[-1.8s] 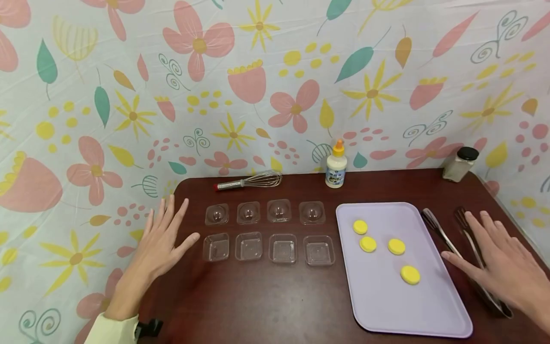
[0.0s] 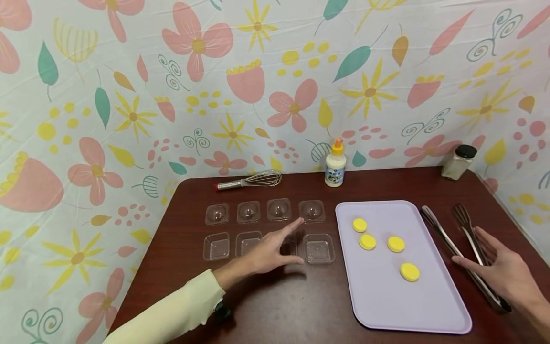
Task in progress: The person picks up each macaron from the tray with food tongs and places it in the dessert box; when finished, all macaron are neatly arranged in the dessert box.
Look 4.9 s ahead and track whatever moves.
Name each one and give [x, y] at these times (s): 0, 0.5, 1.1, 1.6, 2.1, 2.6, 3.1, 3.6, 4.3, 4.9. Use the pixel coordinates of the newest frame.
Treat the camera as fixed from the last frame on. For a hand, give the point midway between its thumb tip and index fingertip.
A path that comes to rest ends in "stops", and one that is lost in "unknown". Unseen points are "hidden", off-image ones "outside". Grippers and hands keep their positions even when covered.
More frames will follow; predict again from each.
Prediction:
metal food tongs: [464, 255] [464, 253] [459, 234] [424, 237] [412, 240] [408, 239] [403, 235] [398, 234] [395, 233] [382, 236]
yellow macaron: [359, 225] [359, 225] [359, 225] [359, 225] [359, 225] [359, 225] [359, 225] [359, 225] [359, 223] [340, 227]
left hand: [312, 239] [320, 246] stops
right hand: [478, 240] [478, 241] [469, 236] [439, 243] [426, 248] [421, 247] [417, 242] [410, 239] [411, 237] [395, 241]

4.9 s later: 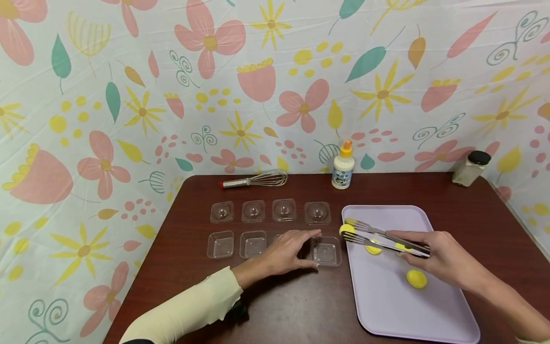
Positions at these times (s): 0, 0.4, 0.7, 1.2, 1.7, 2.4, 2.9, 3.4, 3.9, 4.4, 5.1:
metal food tongs: [390, 241] [375, 250] [369, 253] [362, 252] [363, 252] [364, 253] [362, 255] [364, 253] [362, 255] [363, 251] [388, 242]
yellow macaron: [347, 230] [335, 242] [329, 247] [324, 251] stops
right hand: [403, 247] [388, 255] [381, 258] [375, 257] [375, 255] [375, 256] [374, 258] [376, 256] [374, 257] [376, 254] [398, 247]

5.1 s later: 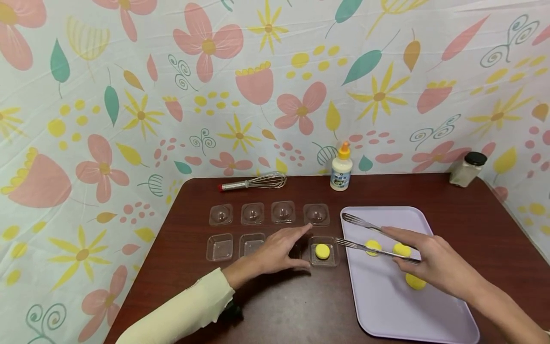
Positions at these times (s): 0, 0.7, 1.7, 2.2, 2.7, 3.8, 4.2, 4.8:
metal food tongs: [387, 243] [407, 251] [413, 258] [414, 259] [414, 259] [366, 245] [337, 251] [322, 250]
yellow macaron: [373, 247] [373, 247] [373, 247] [373, 247] [373, 248] [324, 242] [300, 250] [287, 251]
left hand: [319, 245] [294, 245] [291, 249] stops
right hand: [396, 247] [420, 256] [426, 264] [427, 267] [427, 264] [377, 248] [348, 251] [331, 249]

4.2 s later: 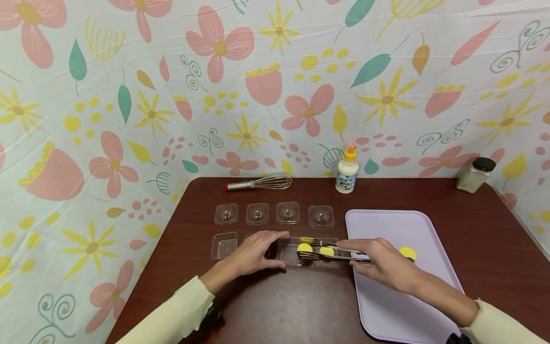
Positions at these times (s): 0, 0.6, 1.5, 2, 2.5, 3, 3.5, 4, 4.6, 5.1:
metal food tongs: [342, 252] [327, 251] [327, 250] [343, 244] [371, 240] [418, 245] [448, 262] [453, 267] stops
yellow macaron: [305, 250] [292, 251] stops
left hand: [296, 249] [296, 250] [296, 249] [295, 251] [277, 242] [264, 245] stops
right hand: [353, 253] [336, 251] [338, 250] [352, 245] [383, 245] [436, 252] [467, 269] [472, 275] stops

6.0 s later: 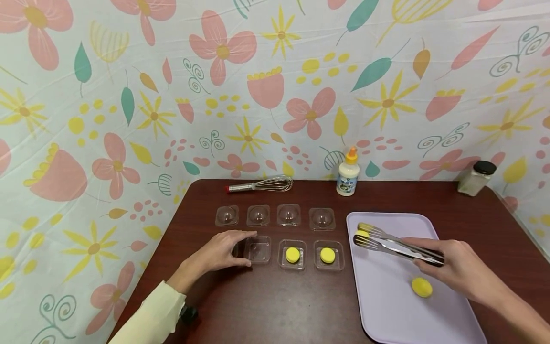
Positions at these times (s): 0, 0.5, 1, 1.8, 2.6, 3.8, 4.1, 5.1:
metal food tongs: [402, 247] [340, 244] [301, 245] [289, 247] [293, 241] [429, 253] [453, 267] [477, 299]
yellow macaron: [363, 236] [305, 239] [268, 245] [257, 249] stops
left hand: [263, 249] [263, 249] [263, 249] [263, 248] [263, 248] [228, 237] [227, 244] [228, 247]
right hand: [418, 253] [353, 246] [312, 244] [296, 247] [302, 242] [444, 260] [466, 273] [487, 303]

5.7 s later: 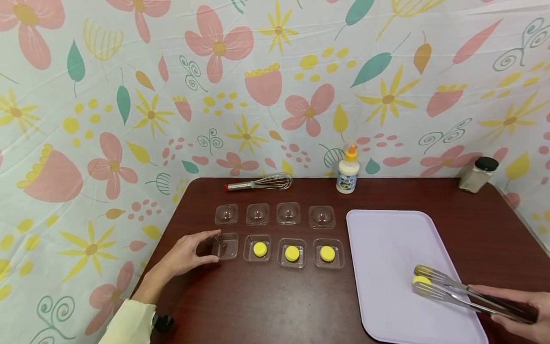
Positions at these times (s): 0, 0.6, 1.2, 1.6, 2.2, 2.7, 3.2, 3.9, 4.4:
metal food tongs: [476, 298] [473, 294] [449, 274] [412, 255] [345, 238] [293, 237] [262, 236] [255, 238] [253, 241]
yellow macaron: [422, 284] [419, 279] [401, 263] [371, 245] [312, 234] [263, 236] [236, 239] [228, 243] [227, 247]
right hand: [486, 304] [482, 301] [463, 282] [427, 261] [360, 241] [307, 238] [275, 236] [264, 237] [261, 240]

